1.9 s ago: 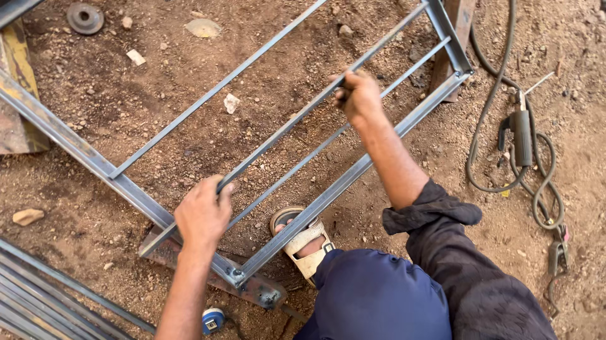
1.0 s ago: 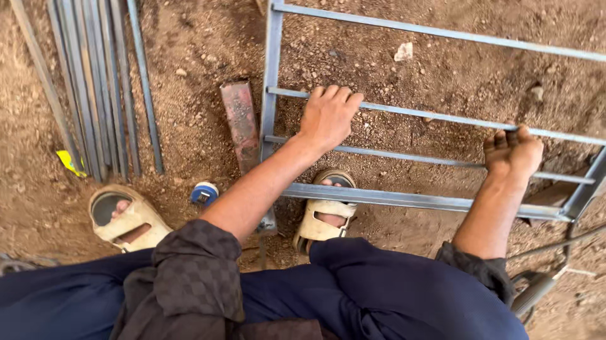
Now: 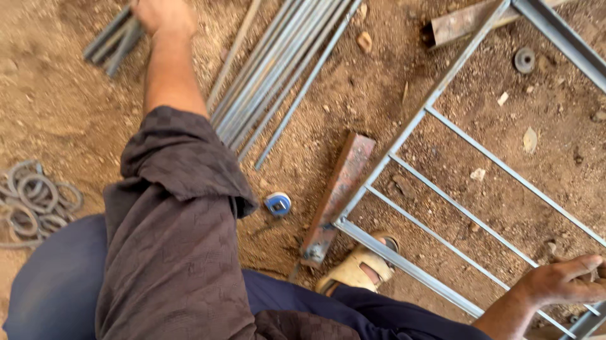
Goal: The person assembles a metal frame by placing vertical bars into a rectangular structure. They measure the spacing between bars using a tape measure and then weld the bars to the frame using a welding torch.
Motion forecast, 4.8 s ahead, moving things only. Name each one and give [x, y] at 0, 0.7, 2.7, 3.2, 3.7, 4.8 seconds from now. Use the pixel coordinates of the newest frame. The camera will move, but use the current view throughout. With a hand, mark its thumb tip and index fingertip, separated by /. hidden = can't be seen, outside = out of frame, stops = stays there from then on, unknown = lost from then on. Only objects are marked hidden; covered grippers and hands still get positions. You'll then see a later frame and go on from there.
gray square steel bar: [118, 33] hidden [539, 173] [539, 173] [539, 173] [552, 198]
gray square steel bar: [521, 181] [521, 181] [521, 181] [551, 154] [557, 138] [582, 145]
left hand: [188, 13]/[174, 6] [341, 102]/[330, 81] unknown
right hand: [605, 257]/outside outside outside/[601, 235] [563, 169]/[590, 166] unknown

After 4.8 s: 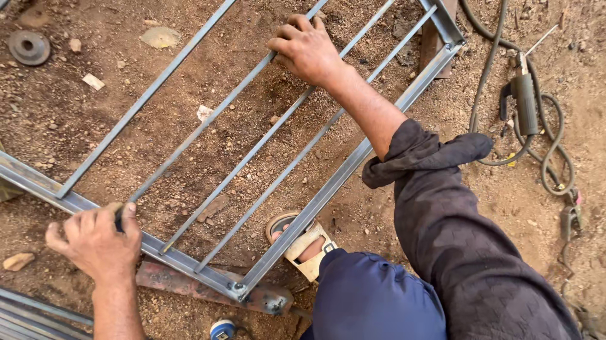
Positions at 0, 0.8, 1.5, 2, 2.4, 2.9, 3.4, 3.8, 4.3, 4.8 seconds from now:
gray square steel bar: [232, 96] [244, 76] stops
brownish square steel bar: hidden hidden hidden hidden outside outside outside [155, 100] [203, 39] [148, 54]
gray square steel bar: [317, 138] [330, 133] [320, 115] stops
left hand: [124, 216]/[115, 218] [239, 233]/[220, 225] [210, 236]/[187, 212] outside outside outside outside [90, 177]/[71, 183] [164, 81]/[152, 82] [212, 178]/[195, 172]
right hand: [276, 62]/[270, 45] [338, 130]/[353, 100] [301, 119]/[305, 89] [112, 187]/[73, 148] [55, 197]/[23, 158] [74, 145]/[56, 98] unknown

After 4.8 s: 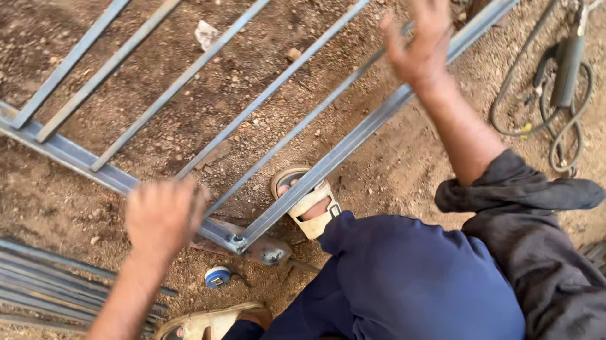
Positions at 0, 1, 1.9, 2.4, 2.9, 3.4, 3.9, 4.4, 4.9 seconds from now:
gray square steel bar: [289, 72] [289, 72] [294, 64] [253, 94] [267, 100] [277, 110] [275, 118] stops
gray square steel bar: [204, 61] [204, 61] [204, 61] [204, 61] [204, 61] [204, 61] [207, 73] [210, 82] [228, 98]
gray square steel bar: [327, 102] [344, 117] [320, 125] stops
left hand: [206, 192]/[188, 182] [222, 225]/[217, 215] [179, 210]/[171, 201] [118, 197]/[104, 190] [147, 188]/[132, 184] [174, 211]/[154, 198] [118, 197]/[113, 188] [105, 192]/[100, 186] [123, 192]/[117, 192]
right hand: [384, 13]/outside [430, 41]/[418, 48] [364, 8]/outside unknown

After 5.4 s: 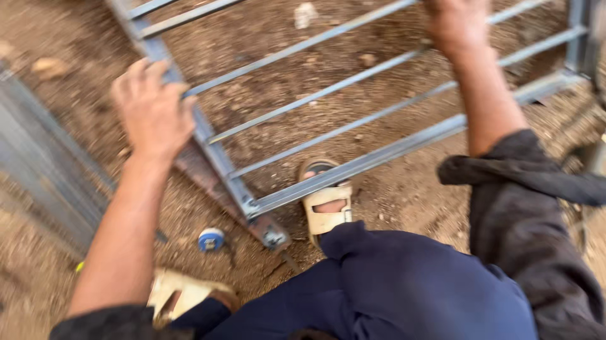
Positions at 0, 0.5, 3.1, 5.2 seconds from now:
gray square steel bar: [331, 34] [430, 3] stops
gray square steel bar: hidden hidden [48, 189] outside
left hand: [190, 104]/[182, 98] [175, 73]/[159, 54] [91, 200]/[71, 204] outside
right hand: [438, 7]/[431, 4] outside [347, 50]/[341, 28] unknown

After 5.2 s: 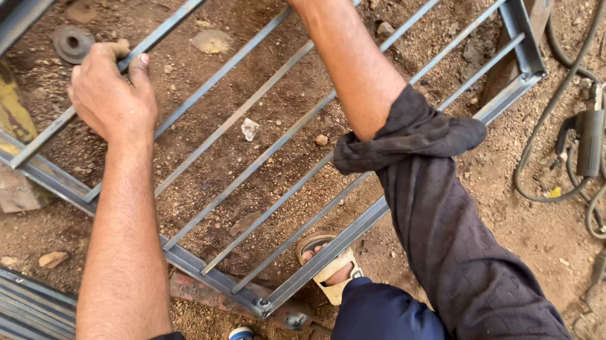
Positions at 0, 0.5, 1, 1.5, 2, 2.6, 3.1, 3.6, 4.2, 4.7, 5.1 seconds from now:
gray square steel bar: [365, 176] [365, 176] [365, 176] [352, 184] [343, 169] [345, 147] stops
gray square steel bar: [156, 38] [144, 52] [176, 76] [245, 157] stops
blue and white tape measure: [241, 334] [241, 334] [241, 334] [241, 334] [241, 334] [241, 334] [241, 334] [241, 334] [241, 334] [241, 334] [250, 302]
left hand: [139, 63]/[125, 58] [98, 107]/[73, 98] [70, 185]/[49, 168] [250, 302]/[240, 287] [249, 291]/[241, 285] [197, 286]/[179, 282] [55, 303]/[42, 305] unknown

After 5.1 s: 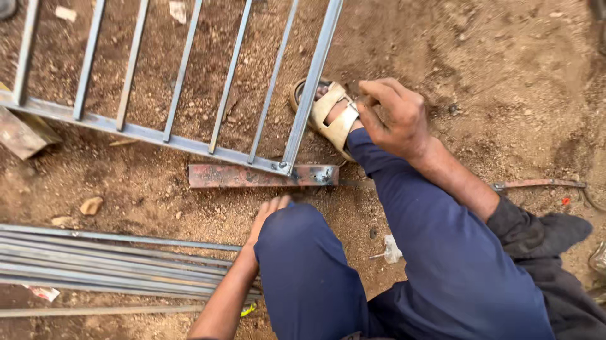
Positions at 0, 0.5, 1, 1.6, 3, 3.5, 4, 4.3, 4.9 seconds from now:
blue and white tape measure: [238, 218] [201, 152] [266, 54] [252, 35] hidden hidden [415, 135] [381, 145] [154, 107]
welding electrode holder with cable: outside outside outside hidden [437, 146] [424, 154] [403, 167] [403, 167] hidden
left hand: [295, 226]/[296, 208] [232, 134]/[211, 122] [299, 21]/[281, 7] [285, 6]/outside unknown
right hand: [364, 104]/[365, 86] [453, 43]/[470, 15] outside outside [423, 158]/[450, 155] [395, 135]/[393, 138] [426, 148]/[437, 133] [397, 154]/[399, 139] [317, 172]/[318, 175]

